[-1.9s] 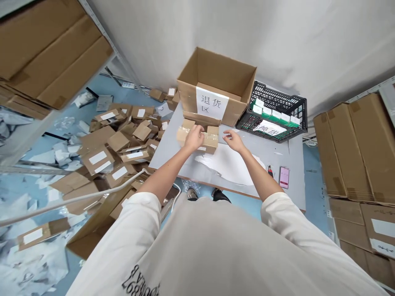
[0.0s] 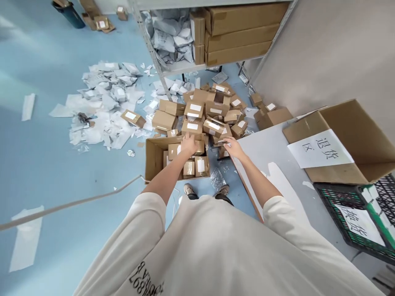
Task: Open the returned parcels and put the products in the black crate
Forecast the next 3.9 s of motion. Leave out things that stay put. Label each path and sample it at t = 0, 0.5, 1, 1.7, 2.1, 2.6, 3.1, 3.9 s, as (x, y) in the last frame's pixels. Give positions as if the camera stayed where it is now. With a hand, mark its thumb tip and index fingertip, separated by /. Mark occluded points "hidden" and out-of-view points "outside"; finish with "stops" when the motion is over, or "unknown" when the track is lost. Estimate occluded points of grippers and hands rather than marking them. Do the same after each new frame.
small taped parcel with handwriting: (189, 169) (189, 169) (189, 169) (191, 168) (189, 167) (184, 151) (216, 136) (275, 157)
left hand: (195, 143)/(195, 137) (177, 155)/(177, 147) (176, 164)/(175, 159) (188, 171)/(187, 166) (185, 170)/(183, 165) (179, 154)/(179, 149) (210, 141)/(211, 127) (264, 167)/(265, 153)
right hand: (223, 145)/(221, 140) (203, 154)/(199, 151) (195, 162)/(193, 161) (193, 169)/(194, 168) (192, 167)/(194, 166) (185, 153)/(186, 149) (223, 141)/(228, 135) (268, 172)/(275, 166)

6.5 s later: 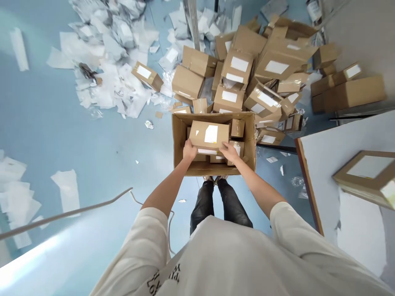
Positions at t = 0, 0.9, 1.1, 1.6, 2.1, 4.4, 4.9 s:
large parcel with torn white label: (209, 136) (298, 131) (318, 139) (347, 148) (351, 155) stops
small parcel with teal-marked label: (238, 128) hidden hidden hidden hidden (223, 130) (246, 139)
left hand: (195, 147)/(194, 138) (285, 127)/(295, 106) (310, 136)/(319, 121) (326, 154)/(335, 138) (270, 144)/(274, 128) unknown
right hand: (219, 148)/(219, 142) (316, 170)/(315, 157) (341, 175)/(337, 164) (347, 179)/(346, 167) (301, 162)/(296, 152) (225, 137)/(227, 131) unknown

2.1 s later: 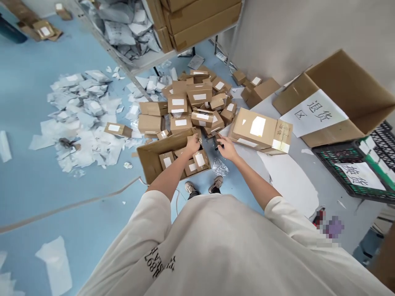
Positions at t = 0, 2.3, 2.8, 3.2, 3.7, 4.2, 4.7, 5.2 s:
small parcel with teal-marked label: hidden (180, 147) (173, 145) (195, 129) (229, 121) (251, 124) (249, 124) (248, 128)
right hand: (218, 146)/(215, 141) (185, 151)/(187, 146) unknown

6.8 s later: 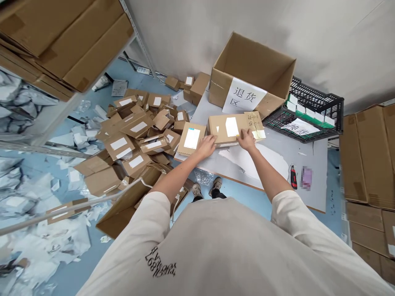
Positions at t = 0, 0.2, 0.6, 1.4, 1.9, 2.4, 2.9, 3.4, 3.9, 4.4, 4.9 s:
small taped parcel with handwriting: (256, 126) (256, 126) (256, 126) (256, 126) (256, 126) (268, 130) (271, 134) (275, 144) (272, 143) (279, 155) (277, 158)
large parcel with torn white label: (228, 129) (229, 130) (232, 135) (221, 141) (220, 142) (217, 138) stops
small parcel with teal-marked label: (191, 139) (191, 139) (191, 139) (195, 135) (194, 130) stops
left hand: (213, 144)/(216, 136) (214, 144)/(216, 135) (209, 141)/(212, 129) (199, 147)/(201, 136) (212, 137)/(216, 128) (250, 143)/(254, 135) (260, 152)/(262, 139) (255, 153)/(258, 149) (253, 153)/(254, 152) (257, 153)/(256, 146) (260, 148)/(255, 141)
right hand: (238, 138)/(240, 131) (237, 141)/(241, 135) (240, 142)/(241, 140) (222, 148)/(230, 148) (241, 149)/(243, 148) (260, 147)/(262, 140) (262, 152)/(262, 142) (272, 160)/(270, 154) (271, 144)/(270, 137) (280, 160)/(278, 157) (282, 157)/(282, 153)

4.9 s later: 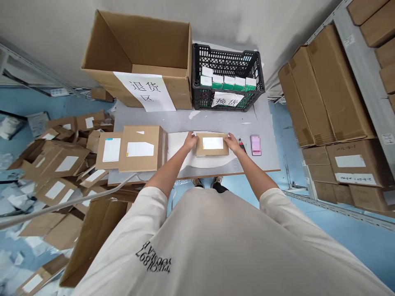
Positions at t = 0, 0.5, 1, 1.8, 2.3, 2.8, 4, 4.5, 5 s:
small taped parcel with handwriting: (212, 144) (214, 139) (213, 142) (216, 138) (216, 144) (219, 137) (208, 137) (211, 134) (222, 140)
left hand: (198, 138)/(194, 132) (198, 134)/(195, 132) (201, 141)/(196, 136) (202, 144)/(199, 137) (203, 142)/(199, 133) (204, 135)/(200, 128) (194, 139)/(195, 138) (203, 138)/(203, 131) (213, 142)/(215, 136)
right hand: (224, 138)/(227, 133) (229, 135)/(231, 133) (226, 139)/(229, 137) (228, 141)/(230, 135) (227, 139)/(229, 132) (232, 134)/(235, 129) (216, 136)/(222, 135) unknown

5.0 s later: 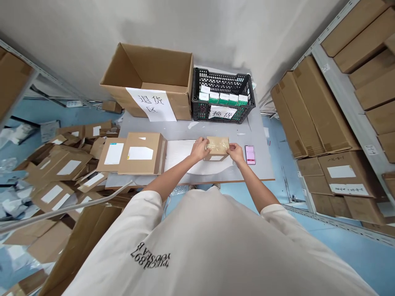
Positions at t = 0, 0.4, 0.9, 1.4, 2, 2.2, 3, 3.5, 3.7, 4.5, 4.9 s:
small taped parcel with handwriting: (217, 148) (212, 148) (201, 149) (212, 152) (211, 151) (211, 152) (211, 152) (208, 152) stops
red and black utility knife: (238, 158) (238, 158) (238, 158) (238, 158) (237, 155) (237, 155) (242, 149) (212, 151) stops
left hand: (209, 150)/(210, 145) (212, 149)/(211, 149) (189, 150)/(187, 148) (196, 156)/(196, 151) (200, 159)/(204, 158) (199, 161)/(203, 157) (200, 165)/(205, 158) (199, 168)/(206, 158) stops
right hand: (227, 150)/(229, 145) (224, 144)/(222, 144) (212, 153)/(213, 152) (223, 156)/(223, 154) (237, 161)/(236, 159) (238, 163)/(238, 160) (241, 148)/(239, 149) (214, 152)/(212, 151) stops

